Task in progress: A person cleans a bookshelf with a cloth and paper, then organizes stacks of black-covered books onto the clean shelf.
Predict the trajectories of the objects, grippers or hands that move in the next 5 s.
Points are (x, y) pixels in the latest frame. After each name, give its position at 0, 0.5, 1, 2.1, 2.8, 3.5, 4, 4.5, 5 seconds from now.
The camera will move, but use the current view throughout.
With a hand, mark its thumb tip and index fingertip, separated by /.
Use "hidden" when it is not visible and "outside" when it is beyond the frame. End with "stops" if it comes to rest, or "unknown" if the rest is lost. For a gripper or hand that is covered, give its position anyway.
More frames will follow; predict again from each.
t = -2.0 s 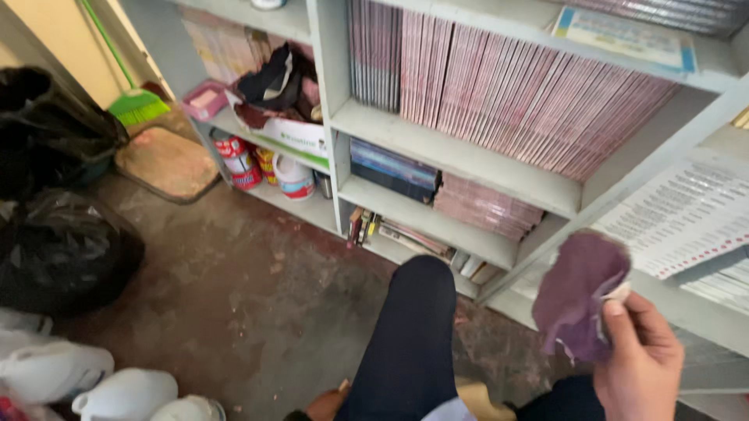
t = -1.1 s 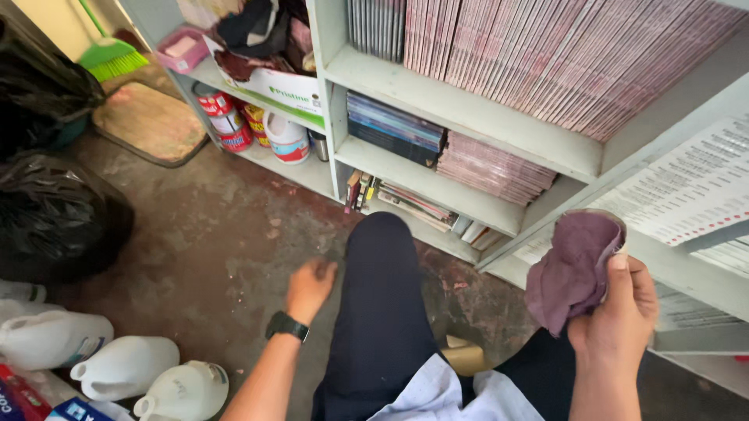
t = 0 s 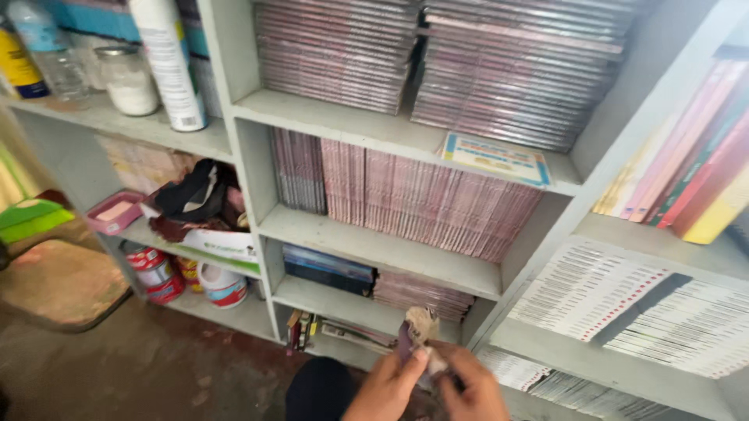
purple floral cloth: (418, 337) (661, 264) (540, 139) (434, 106) (259, 117) (282, 102) (279, 92) (287, 102) (279, 117)
blue-bordered paper label cards: (495, 158) (496, 161) (371, 175) (188, 245) (198, 261) (234, 242) (224, 267) (192, 282) (198, 284)
left hand: (423, 358)/(433, 355) (466, 171)/(482, 163) (343, 227)/(347, 207) (190, 313)/(200, 309) (196, 318)/(204, 314) (228, 294)/(231, 289) (217, 315)/(222, 310) (192, 335)/(196, 322) (198, 341)/(204, 322)
right hand: (445, 382)/(430, 353) (640, 278)/(651, 282) (537, 183)/(534, 144) (441, 151)/(429, 106) (257, 146)/(239, 133) (247, 142)/(264, 130) (248, 111)/(255, 114) (287, 126)/(261, 100) (299, 143)/(272, 125)

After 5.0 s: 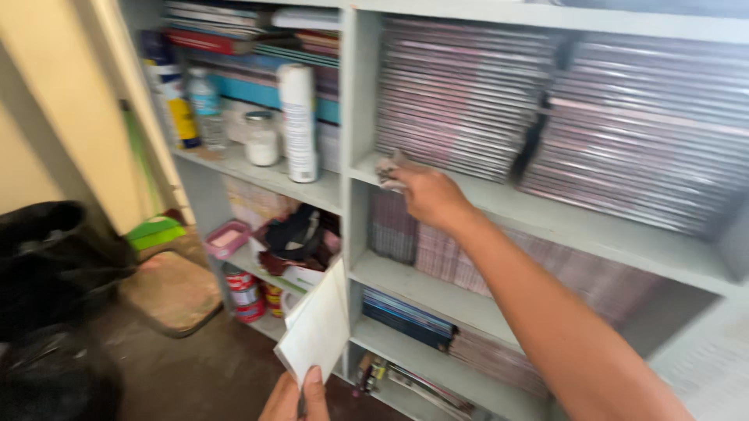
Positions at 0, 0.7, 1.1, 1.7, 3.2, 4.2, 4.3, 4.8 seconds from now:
purple floral cloth: (394, 173) (676, 223) (482, 178) (391, 165) (571, 329) (584, 353) stops
blue-bordered paper label cards: (316, 324) (392, 319) (392, 318) (362, 321) (462, 307) stops
stack of black-covered books: (661, 54) (661, 54) (661, 54) (661, 54) (661, 54) (661, 54) (661, 54) (665, 70)
left hand: (313, 380)/(317, 361) (377, 370)/(374, 349) (378, 369)/(379, 358) (349, 374)/(353, 372) (471, 369)/(471, 356) (581, 125)/(553, 76) (580, 111)/(554, 66) (610, 94)/(558, 54)
right hand: (410, 198)/(387, 179) (643, 237)/(648, 227) (474, 205)/(461, 200) (388, 197)/(361, 178) (584, 365)/(565, 333) (705, 152)/outside (708, 138)/outside (741, 120)/outside

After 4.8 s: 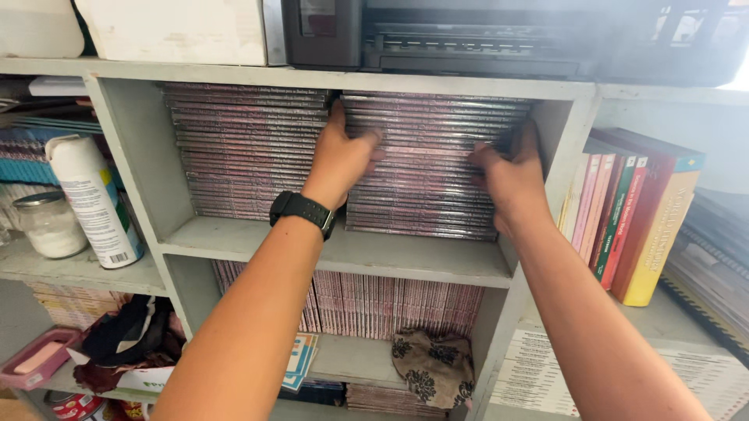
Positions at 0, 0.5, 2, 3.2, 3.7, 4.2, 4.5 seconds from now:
stack of black-covered books: (433, 110) (433, 111) (455, 128) outside (449, 406) outside outside
left hand: (382, 136)/(342, 104) (366, 136)/(341, 102) (353, 108)/(337, 107) outside outside outside outside
right hand: (477, 146)/(520, 125) (462, 141)/(530, 119) (516, 162)/(549, 157) outside outside outside outside

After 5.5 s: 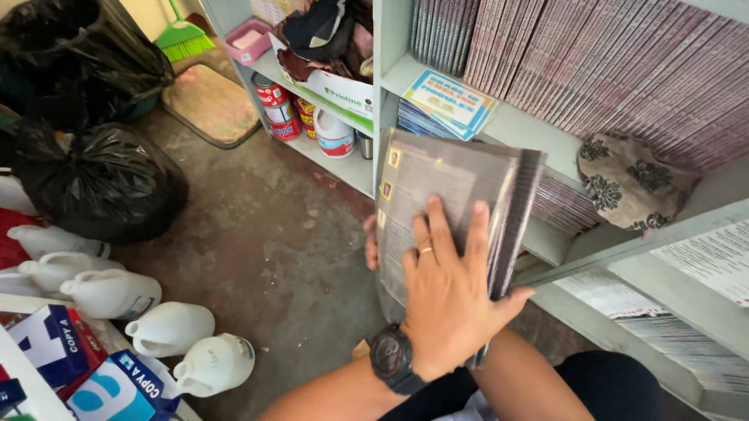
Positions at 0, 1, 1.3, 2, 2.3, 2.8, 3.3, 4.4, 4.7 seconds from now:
stack of black-covered books: (454, 234) (383, 264) (389, 251) (300, 270) (296, 239) (384, 251) (431, 290) outside outside
left hand: (529, 296)/(476, 205) (331, 263)/(362, 257) (322, 251)/(362, 247) (338, 277)/(329, 246) (236, 248)/(268, 216) (301, 235)/(333, 219) (374, 261)/(392, 254) (631, 301)/(637, 303) (704, 356)/(710, 363)
right hand: (420, 242)/(397, 233) (436, 245)/(405, 268) (431, 246)/(414, 258) (363, 298)/(321, 277) (379, 290)/(362, 255) (423, 261)/(439, 226) (501, 274)/(494, 256) outside outside

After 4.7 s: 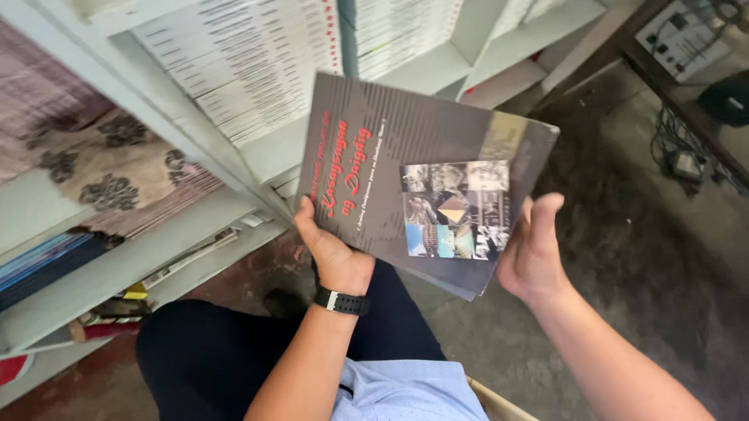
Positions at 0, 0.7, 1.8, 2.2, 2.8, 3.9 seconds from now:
stack of black-covered books: (421, 181) (495, 241) (459, 294) (419, 216) hidden hidden
left hand: (305, 197)/(328, 182) (434, 215)/(407, 214) (435, 271)/(440, 268) (378, 228)/(382, 217) (284, 229)/(290, 216) outside
right hand: (546, 209)/(484, 181) (521, 245)/(533, 244) (480, 299)/(486, 304) (440, 205)/(453, 201) (342, 189)/(334, 183) unknown

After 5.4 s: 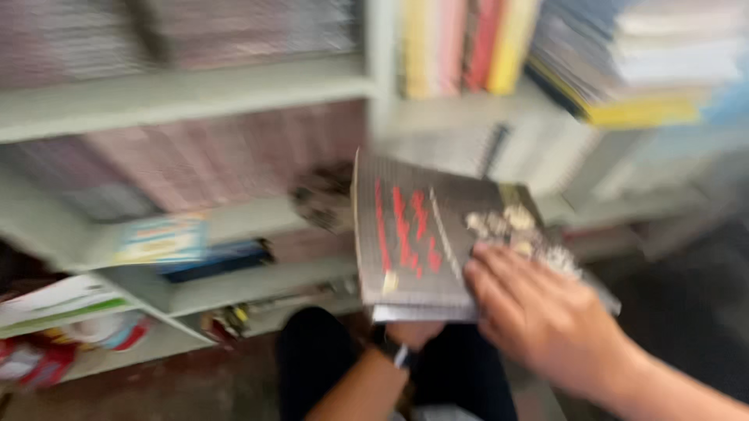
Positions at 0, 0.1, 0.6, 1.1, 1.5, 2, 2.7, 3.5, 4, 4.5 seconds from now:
stack of black-covered books: (456, 240) (515, 257) (613, 313) (548, 294) (533, 263) (493, 239) (443, 236) (490, 261) (538, 247) (580, 304)
left hand: (446, 277)/(437, 247) (467, 276)/(480, 251) (561, 303)/(578, 290) (536, 276)/(512, 278) (493, 263)/(492, 263) (463, 243)/(458, 226) (416, 243)/(403, 214) (451, 258)/(450, 248) (497, 252)/(494, 240) (514, 256)/(521, 255)
right hand: (481, 319)/(473, 275) (534, 317)/(529, 282) (631, 375)/(635, 329) (540, 312)/(540, 293) (516, 323)/(526, 277) (659, 279)/(622, 273) outside (530, 314)/(527, 316) (589, 333)/(570, 342) (742, 326)/(656, 314)

